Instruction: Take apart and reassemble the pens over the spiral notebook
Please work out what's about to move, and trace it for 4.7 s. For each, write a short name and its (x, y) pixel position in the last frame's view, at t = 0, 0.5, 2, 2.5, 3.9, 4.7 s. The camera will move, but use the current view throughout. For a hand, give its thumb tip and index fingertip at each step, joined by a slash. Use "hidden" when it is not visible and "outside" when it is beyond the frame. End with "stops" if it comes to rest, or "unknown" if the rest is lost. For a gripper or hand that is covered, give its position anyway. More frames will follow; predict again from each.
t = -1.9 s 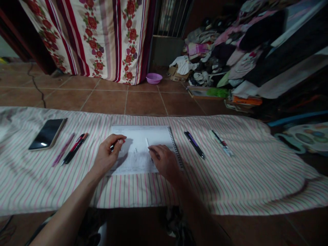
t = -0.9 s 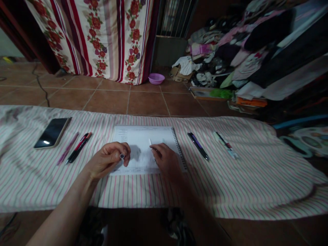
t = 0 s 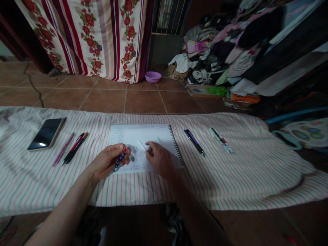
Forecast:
blue and red pen barrel: (120, 158) (121, 159) (125, 146) (124, 148) (132, 150) (131, 151)
white ink refill: (143, 146) (143, 146) (158, 134) (157, 138) (153, 142) (146, 145)
left hand: (127, 147)/(128, 154) (129, 147)/(129, 154) (132, 148)/(134, 146) (129, 150)/(131, 149) (139, 149)/(142, 148) (143, 150)/(141, 147)
right hand: (148, 152)/(145, 145) (149, 150)/(145, 145) (162, 139)/(161, 132) (162, 137)/(161, 140) (157, 140)/(154, 139) (148, 145)/(145, 139)

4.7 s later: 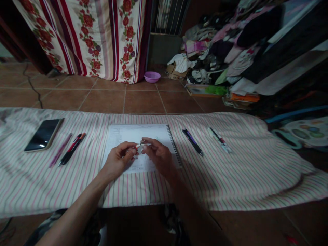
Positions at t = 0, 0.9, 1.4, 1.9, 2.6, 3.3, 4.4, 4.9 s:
blue and red pen barrel: (128, 151) (110, 146) (113, 149) (115, 149) (115, 149) (117, 148) (129, 152) (127, 150)
white ink refill: (143, 145) (119, 139) (123, 142) (124, 142) (125, 143) (127, 143) (139, 147) (137, 146)
left hand: (140, 150)/(139, 148) (119, 145)/(119, 143) (123, 147)/(122, 146) (123, 148)/(123, 146) (124, 148)/(124, 147) (124, 147)/(124, 145) (136, 150)/(138, 147) (134, 148)/(136, 148)
right hand: (145, 146)/(143, 139) (159, 142)/(155, 138) (159, 143)/(155, 139) (159, 143)/(155, 141) (133, 150)/(135, 149) (142, 143)/(140, 141) (146, 142)/(145, 138) (143, 142)/(142, 139)

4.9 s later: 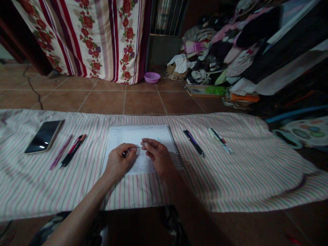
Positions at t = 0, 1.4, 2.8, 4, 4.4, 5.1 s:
pen tip section: hidden hidden (159, 143) (150, 142) (148, 143) (147, 144)
right hand: (144, 143)/(143, 140) (141, 147)/(138, 144) (158, 143)/(156, 141) (150, 144)/(148, 142) (148, 145)/(145, 142) (148, 146)/(145, 142)

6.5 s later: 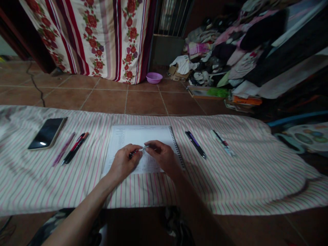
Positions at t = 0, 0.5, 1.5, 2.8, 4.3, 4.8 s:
right hand: (146, 149)/(145, 146) (145, 150)/(145, 148) (146, 151)/(144, 149) (145, 154)/(142, 149) (144, 154)/(142, 153) (143, 154)/(142, 157)

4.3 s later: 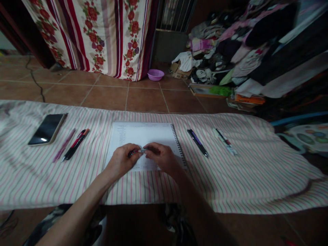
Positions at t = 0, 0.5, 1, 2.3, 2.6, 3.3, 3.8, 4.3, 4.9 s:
pen tip section: (145, 150) (145, 151) (145, 151) (151, 144) stops
left hand: (140, 153)/(141, 152) (140, 154)/(142, 154) (141, 155)/(142, 154) (134, 152)/(136, 150) (132, 152)/(134, 155) (132, 153)/(135, 152) stops
right hand: (146, 152)/(143, 150) (144, 151)/(143, 154) (144, 149)/(149, 159) (152, 144)/(151, 143) (151, 145)/(149, 144) (152, 141)/(149, 148) (152, 144)/(148, 143) stops

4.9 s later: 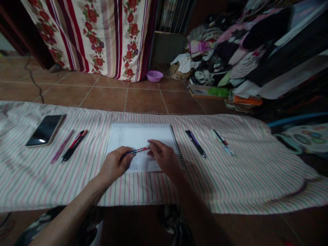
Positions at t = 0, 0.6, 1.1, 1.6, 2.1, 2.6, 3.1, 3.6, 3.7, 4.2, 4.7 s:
right hand: (151, 145)/(147, 144) (150, 145)/(151, 154) (151, 146)/(150, 146) (151, 146)/(149, 144) (151, 145)/(149, 145) (151, 145)/(149, 145) (151, 146)/(150, 145) (151, 145)/(150, 140) (151, 145)/(150, 141) stops

